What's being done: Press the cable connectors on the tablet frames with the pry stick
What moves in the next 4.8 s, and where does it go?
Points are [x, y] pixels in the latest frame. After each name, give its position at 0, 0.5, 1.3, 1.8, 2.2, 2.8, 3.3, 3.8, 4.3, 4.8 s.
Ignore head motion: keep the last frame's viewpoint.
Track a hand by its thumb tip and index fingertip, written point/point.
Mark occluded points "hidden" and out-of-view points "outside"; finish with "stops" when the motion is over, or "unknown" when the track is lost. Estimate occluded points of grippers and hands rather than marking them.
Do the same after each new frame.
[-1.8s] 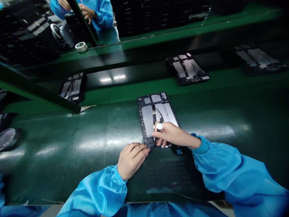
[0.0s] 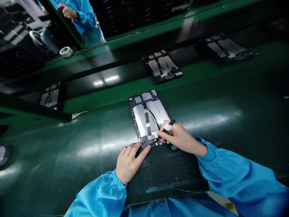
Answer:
black pry stick with white tape: [167, 128] [179, 119] [174, 79] [180, 113] [191, 136] [163, 152] [162, 153] [160, 154] [160, 154] [175, 154]
open tablet frame with silver panel: [163, 66] [163, 66] [163, 66] [153, 104] [151, 128] [151, 123] stops
left hand: [141, 152]/[149, 146] [143, 153]/[149, 146] [133, 96]/[135, 85] [142, 127]/[136, 112] [144, 154]/[140, 139] [148, 151]/[148, 149] [147, 152]/[148, 152] [139, 159]/[146, 151] [140, 159]/[149, 152] [143, 159]/[150, 151]
right hand: [157, 133]/[160, 135] [169, 118]/[172, 122] [171, 80]/[173, 73] [170, 121]/[169, 105] [177, 142]/[174, 126] [152, 149]/[146, 144] [152, 149]/[146, 144] [155, 148]/[145, 144] [155, 148]/[145, 143] [161, 153]/[159, 152]

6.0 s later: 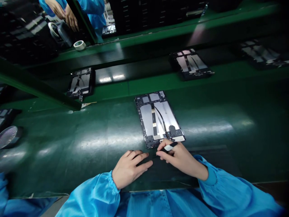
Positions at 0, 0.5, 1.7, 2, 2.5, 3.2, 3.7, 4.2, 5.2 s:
black pry stick with white tape: [168, 148] [170, 147] [160, 126] [160, 126] [175, 128] [172, 129] [172, 130] [186, 119] [174, 89]
open tablet frame with silver panel: [190, 64] [190, 64] [190, 64] [190, 64] [190, 64] [190, 64] [190, 64] [190, 64] [155, 76]
left hand: [146, 166]/[152, 162] [148, 168]/[154, 163] [147, 154]/[151, 149] [146, 154]/[151, 150] [145, 154]/[154, 149] [143, 152]/[153, 146] [145, 153]/[154, 146] [147, 152]/[153, 147] [142, 93]/[140, 84]
right hand: [157, 151]/[158, 152] [159, 148]/[161, 150] [151, 134]/[155, 134] [151, 134]/[156, 134] [163, 132]/[166, 135] [162, 133]/[166, 136] [161, 133]/[166, 137] [177, 117]/[176, 121] [168, 88]/[171, 80]

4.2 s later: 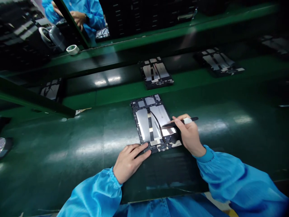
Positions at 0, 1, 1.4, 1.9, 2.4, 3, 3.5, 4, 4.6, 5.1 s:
black pry stick with white tape: [182, 122] [168, 92] [182, 136] [186, 142] [205, 147] [163, 156] [160, 159] [160, 160] [160, 161] [175, 163]
open tablet frame with silver panel: [155, 73] [149, 80] [148, 116] [149, 116] [157, 127] stops
left hand: [144, 158]/[150, 153] [137, 97]/[135, 87] [137, 139]/[131, 125] [137, 139]/[133, 125] [150, 159]/[146, 143] [150, 156]/[152, 154] [146, 158]/[149, 155] [142, 160]/[148, 154] [142, 162]/[149, 156] [144, 160]/[152, 154]
right hand: [172, 120]/[172, 124] [163, 91]/[166, 83] [174, 138]/[171, 125] [173, 144]/[173, 129] [188, 148]/[188, 134] [155, 151]/[148, 148] [162, 153]/[146, 149] [163, 154]/[146, 148] [164, 154]/[146, 148] [163, 155]/[154, 145]

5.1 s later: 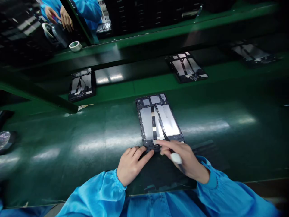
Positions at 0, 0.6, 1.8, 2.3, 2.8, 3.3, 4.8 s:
black pry stick with white tape: [177, 159] [181, 156] [157, 159] [176, 133] [162, 130] [161, 130] [174, 135]
left hand: [145, 156]/[153, 150] [145, 156]/[153, 150] [141, 181]/[148, 178] [142, 175]/[150, 172] [144, 157]/[149, 154] [145, 157]/[149, 153] [148, 156]/[153, 150]
right hand: [165, 151]/[155, 141] [168, 151]/[162, 150] [148, 165]/[151, 166] [160, 140]/[165, 142] [152, 138]/[156, 138] [152, 139]/[155, 139] [163, 138]/[167, 142]

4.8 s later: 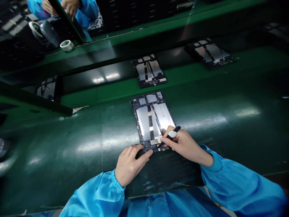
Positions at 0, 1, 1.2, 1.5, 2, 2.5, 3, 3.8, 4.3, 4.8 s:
black pry stick with white tape: [171, 134] [160, 102] [164, 91] [159, 83] [185, 137] [190, 152] [163, 149] [157, 153] [159, 152] [180, 153]
open tablet frame with silver panel: [154, 121] [92, 89] [81, 76] [73, 81] stops
open tablet frame with silver panel: [149, 71] [149, 71] [149, 71] [139, 69] [151, 123] stops
left hand: [146, 156]/[151, 150] [107, 105]/[109, 98] [106, 94]/[107, 85] [127, 94]/[126, 83] [143, 153]/[139, 135] [147, 148]/[148, 147] [149, 149]/[149, 143] [145, 155]/[148, 151] [141, 159]/[148, 151] [143, 157]/[150, 150]
right hand: [160, 138]/[164, 142] [155, 99]/[151, 97] [159, 89]/[158, 83] [153, 82]/[153, 78] [176, 142]/[173, 127] [176, 146]/[172, 135] [153, 146]/[147, 142] [160, 148]/[144, 144] [159, 148]/[145, 143] [167, 150]/[158, 143]

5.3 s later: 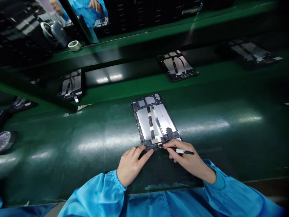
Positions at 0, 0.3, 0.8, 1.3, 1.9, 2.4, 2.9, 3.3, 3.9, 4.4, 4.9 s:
black pry stick with white tape: [180, 151] [180, 153] [179, 155] [157, 161] [160, 128] [159, 130] [159, 130] [159, 130] [171, 133] stops
left hand: [143, 156]/[152, 149] [142, 157]/[150, 151] [142, 171]/[149, 166] [143, 181]/[150, 178] [145, 157]/[149, 152] [145, 157]/[149, 152] [145, 157]/[148, 152] [143, 159]/[150, 151] [143, 157]/[150, 151] [144, 157]/[151, 151] [145, 156]/[153, 149]
right hand: [168, 148]/[163, 149] [167, 151]/[161, 149] [163, 157]/[160, 156] [147, 165]/[150, 167] [150, 137]/[155, 137] [149, 139]/[154, 138] [150, 138]/[154, 139] [149, 138]/[154, 139] [160, 137]/[164, 141] stops

